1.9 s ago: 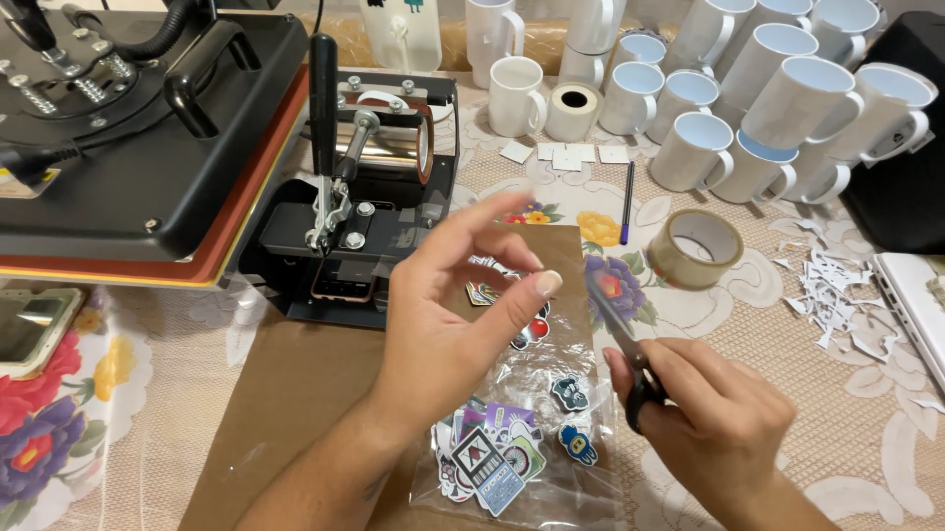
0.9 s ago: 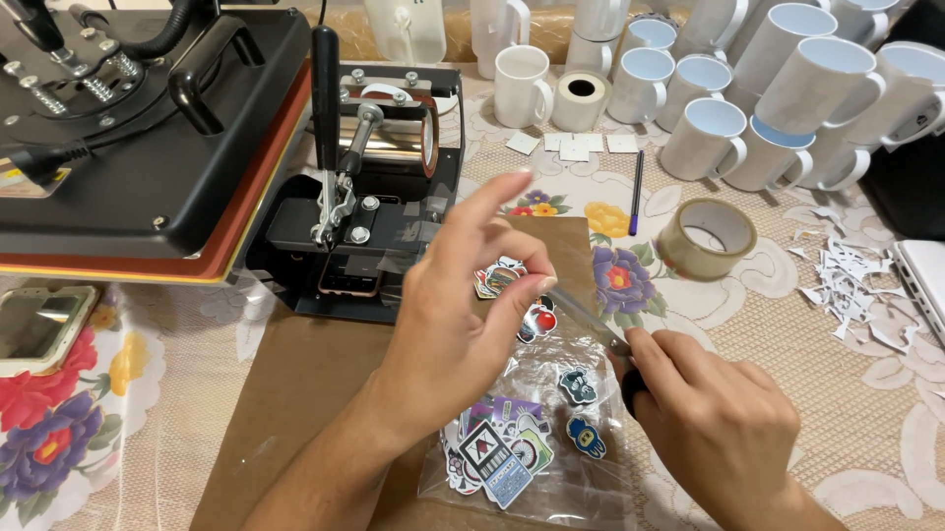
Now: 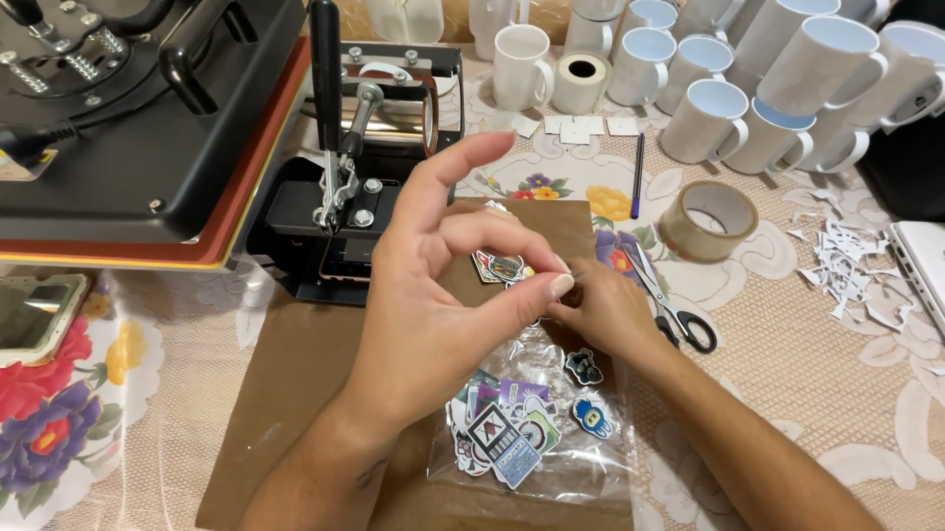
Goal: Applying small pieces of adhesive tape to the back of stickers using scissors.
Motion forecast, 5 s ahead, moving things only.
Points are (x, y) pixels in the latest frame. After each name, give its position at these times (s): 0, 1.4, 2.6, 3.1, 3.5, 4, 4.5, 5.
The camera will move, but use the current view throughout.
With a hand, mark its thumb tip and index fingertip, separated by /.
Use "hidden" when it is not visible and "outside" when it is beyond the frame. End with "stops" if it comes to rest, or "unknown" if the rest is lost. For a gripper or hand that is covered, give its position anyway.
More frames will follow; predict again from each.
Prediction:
hot dog sticker: hidden (591, 316) (586, 270) (598, 277) (615, 295) (621, 293) (623, 294) (610, 310)
small piece of clear tape: (574, 274) (584, 287) (601, 295) (612, 302) (618, 302) (620, 299) hidden hidden
small piece of clear tape: (518, 128) hidden hidden hidden hidden (589, 174) (599, 179) (568, 137)
left hand: (569, 278)/(509, 142) (578, 292)/(544, 161) (595, 301)/(561, 175) (610, 311)/(584, 187) (618, 312)/(588, 187) (623, 298)/(583, 183) (634, 309)/(589, 188) (629, 321)/(558, 151)
right hand: (543, 306)/(565, 287) (567, 305)/(572, 303) (586, 290)/(579, 260) (609, 300)/(606, 262) (637, 319)/(620, 273) (642, 322)/(626, 275) (643, 328)/(628, 279) (645, 343)/(627, 304)

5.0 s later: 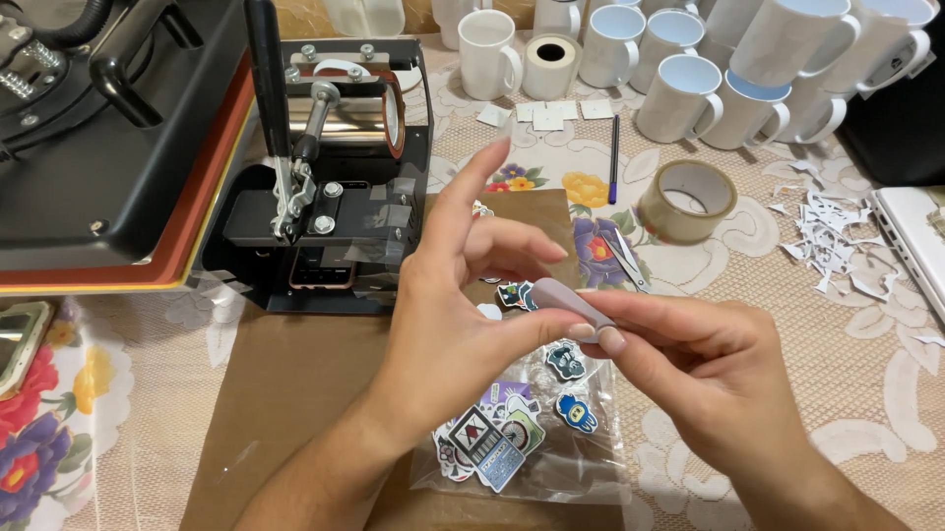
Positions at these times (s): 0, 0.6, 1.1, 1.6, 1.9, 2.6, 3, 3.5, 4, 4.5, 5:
hot dog sticker: (571, 305) (571, 359) (572, 394) stops
small white-backed sticker: hidden hidden hidden hidden hidden (542, 290) (543, 294) (571, 270) stops
small piece of clear tape: (506, 127) (564, 225) (608, 300) (610, 297) (630, 284) (646, 276) (656, 271) (591, 270) hidden hidden hidden
left hand: (586, 317)/(498, 142) (531, 260)/(538, 230) (546, 315)/(596, 302) (551, 315)/(596, 302) (538, 283)/(574, 241) (517, 310)/(519, 319) (527, 293)/(521, 300) (560, 270)/(584, 255) (565, 281)/(591, 263) (571, 283)/(598, 263) (564, 275)/(591, 260)
right hand: (609, 337)/(589, 298) (610, 401)/(573, 373) (648, 306)/(653, 261) (637, 291)/(633, 287) (653, 270)/(661, 280) (652, 333)/(663, 277) (662, 275)/(677, 267) (595, 282)/(591, 280) (584, 289)/(591, 291) (583, 276)/(593, 281) (586, 271)/(593, 272)

